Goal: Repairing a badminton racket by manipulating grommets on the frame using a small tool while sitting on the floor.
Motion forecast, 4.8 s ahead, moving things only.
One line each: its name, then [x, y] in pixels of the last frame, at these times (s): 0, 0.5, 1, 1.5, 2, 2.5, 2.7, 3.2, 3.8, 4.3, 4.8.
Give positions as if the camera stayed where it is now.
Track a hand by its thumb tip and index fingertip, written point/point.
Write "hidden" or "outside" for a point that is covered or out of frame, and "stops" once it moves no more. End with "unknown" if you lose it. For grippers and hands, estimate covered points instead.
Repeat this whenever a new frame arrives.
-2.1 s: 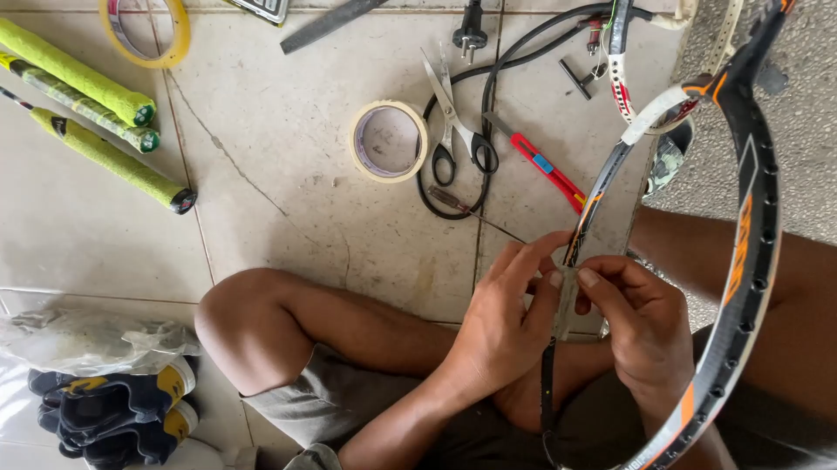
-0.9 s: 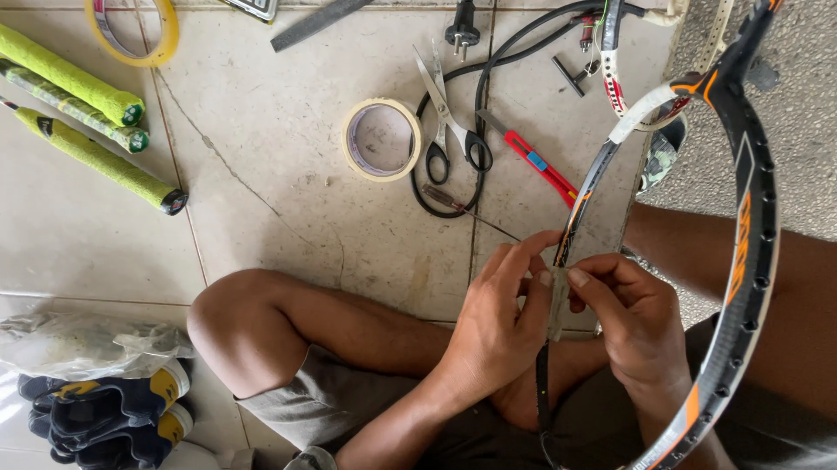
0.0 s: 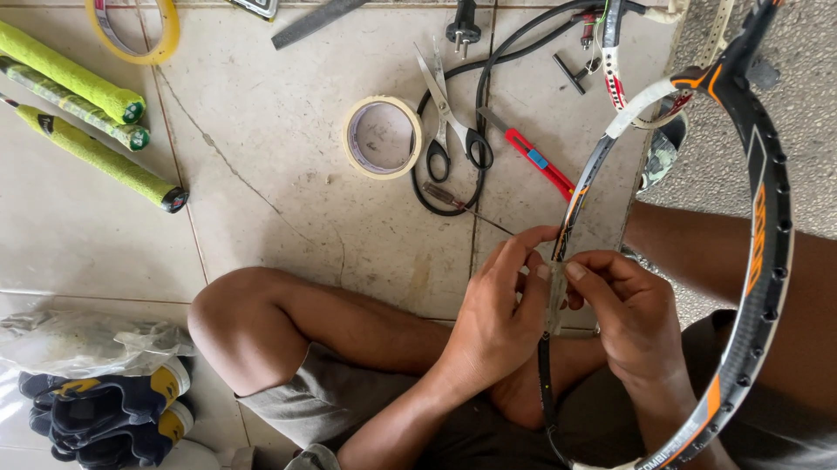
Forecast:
black, white and orange badminton racket: [772, 222] [769, 224] [782, 226] [780, 230] [723, 224] [780, 253] outside outside outside outside outside
left hand: [537, 273]/[555, 234] [538, 268]/[557, 234] [533, 261]/[549, 222] [535, 261]/[557, 225] [558, 266]/[565, 226] [555, 270]/[564, 231] [574, 309]/[594, 275] outside outside/[238, 458] outside outside
right hand: [571, 268]/[567, 269] [570, 268]/[566, 271] [571, 267]/[564, 267] [569, 266]/[562, 268] [575, 262]/[567, 266] [600, 247]/[595, 235] [686, 313]/[718, 201] outside outside/[558, 434] [715, 366]/[689, 319] [513, 386]/[465, 345]

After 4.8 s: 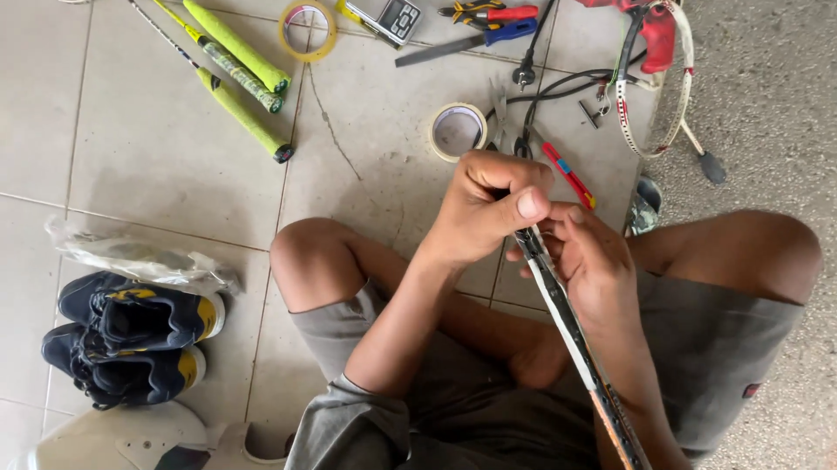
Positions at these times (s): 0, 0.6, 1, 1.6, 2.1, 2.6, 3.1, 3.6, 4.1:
black, white and orange badminton racket: [595, 385] [627, 374] [630, 371] [645, 366] [634, 362] [637, 358] [612, 347] [574, 339] [622, 336]
left hand: [547, 206]/[519, 233] [549, 229]/[554, 209] [563, 235]/[559, 223] [554, 222]/[561, 222] [560, 218]/[557, 214] [550, 225]/[562, 211] [549, 221]/[562, 200] [540, 214]/[542, 203] [540, 209]/[542, 207]
right hand: [574, 212]/[534, 210] [571, 224]/[570, 214] [575, 224]/[574, 216] [576, 225]/[570, 218] [566, 217]/[562, 213] [578, 218]/[568, 213] [578, 209]/[570, 200] [563, 211]/[555, 200] [564, 206]/[557, 206]

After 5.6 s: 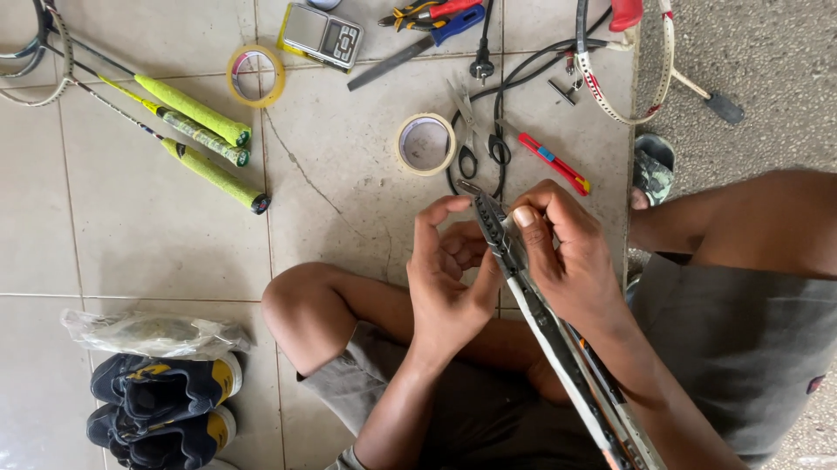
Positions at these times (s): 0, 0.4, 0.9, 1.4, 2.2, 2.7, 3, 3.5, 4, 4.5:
black, white and orange badminton racket: [569, 366] [516, 371] [512, 353] [589, 292] [597, 279] [591, 302] [591, 301] [595, 297] [588, 302] [585, 302]
clear-handled screwdriver: [476, 193] [476, 193] [488, 201] [607, 306] [503, 307] [551, 320] [524, 314] [504, 310] [571, 321] [517, 295]
left hand: [499, 242]/[468, 201] [486, 227]/[479, 213] [450, 215]/[445, 201] [454, 221]/[451, 202] [455, 222]/[450, 203] [467, 236]/[450, 201] [467, 233]/[452, 203] [469, 231]/[455, 204] [468, 236]/[454, 202] [472, 241]/[453, 201]
right hand: [527, 210]/[515, 225] [539, 174]/[526, 170] [516, 216]/[517, 212] [547, 284]/[546, 275] [476, 286]/[487, 274] [527, 275]/[542, 269] [498, 269]/[502, 259] [488, 265]/[484, 256] [534, 265]/[521, 248] [502, 261]/[514, 258]

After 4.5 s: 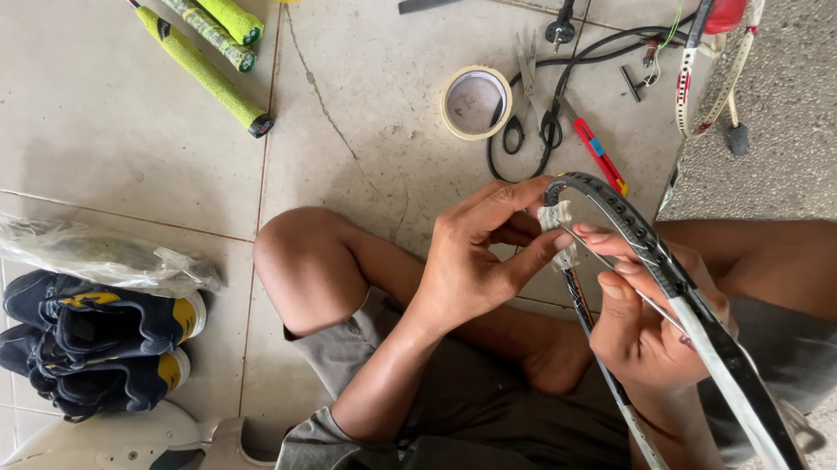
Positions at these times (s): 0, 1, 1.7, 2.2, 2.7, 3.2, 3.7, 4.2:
black, white and orange badminton racket: [713, 339] [756, 329] [722, 329] [727, 336] [704, 333] [691, 341] [729, 327] [633, 357]
clear-handled screwdriver: [683, 332] [657, 340] [674, 348] [687, 327] [636, 158] [632, 155] [629, 163] [649, 178]
left hand: [567, 238]/[560, 188] [567, 245]/[561, 190] [559, 239]/[551, 182] [556, 248]/[545, 181] [544, 241]/[546, 178] [551, 237]/[558, 182] [548, 241]/[560, 181] [567, 244]/[583, 177]
right hand: [612, 272]/[630, 271] [587, 264]/[600, 263] [603, 272]/[612, 269] [584, 257]/[595, 253] [585, 223]/[572, 224] [576, 220]/[576, 226] [589, 221]/[583, 231] [593, 225]/[588, 231]

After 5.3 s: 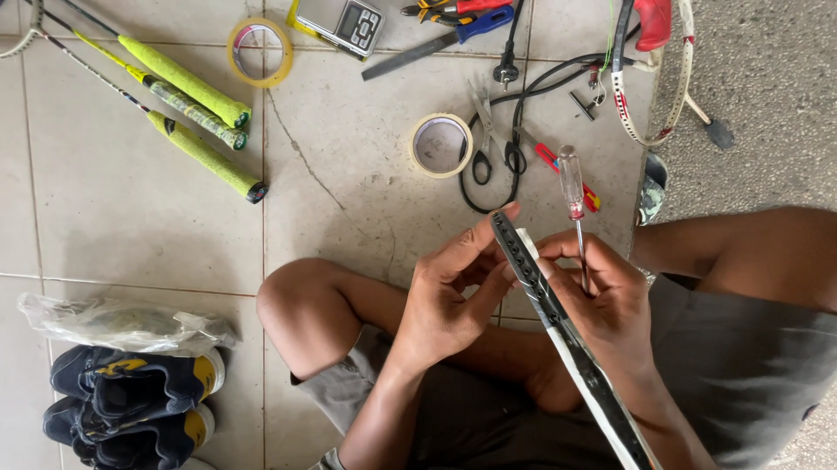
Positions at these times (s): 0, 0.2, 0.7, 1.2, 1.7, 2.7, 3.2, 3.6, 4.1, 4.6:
black, white and orange badminton racket: [586, 368] [586, 367] [550, 374] [601, 364] [601, 360] [612, 366] [626, 345] [575, 381] [596, 390] [587, 393]
clear-handled screwdriver: [577, 209] [572, 208] [567, 205] [566, 201] [577, 184] [537, 184] [516, 176] [530, 208] [535, 236] [514, 232]
left hand: [516, 266]/[515, 209] [516, 269]/[514, 211] [509, 275]/[513, 214] [514, 272]/[515, 207] [487, 279]/[510, 211] [506, 266]/[498, 212] [507, 256]/[506, 214] [492, 254]/[512, 227] [498, 295]/[503, 243] [488, 292]/[493, 245]
right hand: [538, 262]/[532, 263] [541, 265]/[531, 260] [540, 265]/[529, 267] [540, 289]/[528, 265] [575, 231]/[554, 245] [509, 244]/[515, 242] [509, 240]/[505, 247] [530, 222]/[494, 268] [554, 248]/[535, 305] [530, 282]/[512, 311]

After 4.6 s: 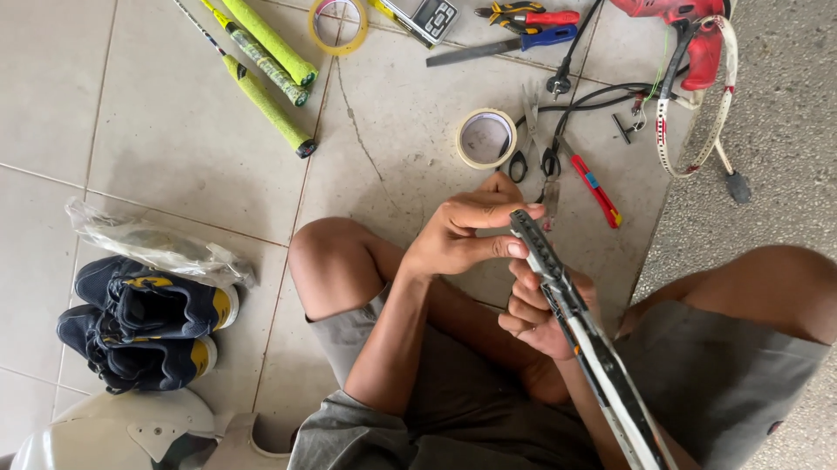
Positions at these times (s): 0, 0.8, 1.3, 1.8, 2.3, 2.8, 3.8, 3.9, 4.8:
black, white and orange badminton racket: [595, 359] [591, 353] [589, 340] [621, 328] [681, 308] [696, 310] [688, 314] [687, 314] [698, 316]
clear-handled screwdriver: [549, 215] [568, 240] [559, 230] [733, 246] [722, 312] [710, 312] [701, 300] [704, 302] [717, 306]
left hand: [524, 253]/[541, 210] [504, 236]/[522, 204] [511, 231]/[528, 204] [510, 232]/[520, 207] [535, 253]/[529, 195] [548, 252]/[542, 194] [551, 253]/[539, 193] [550, 250]/[539, 191] [550, 261]/[540, 191]
right hand: [555, 263]/[534, 286] [523, 269]/[516, 273] [522, 243]/[530, 282] [661, 260]/[637, 247] [629, 264]/[624, 245] [588, 250]/[604, 250] [586, 253]/[612, 260] [588, 252]/[613, 256] [600, 258]/[626, 262]

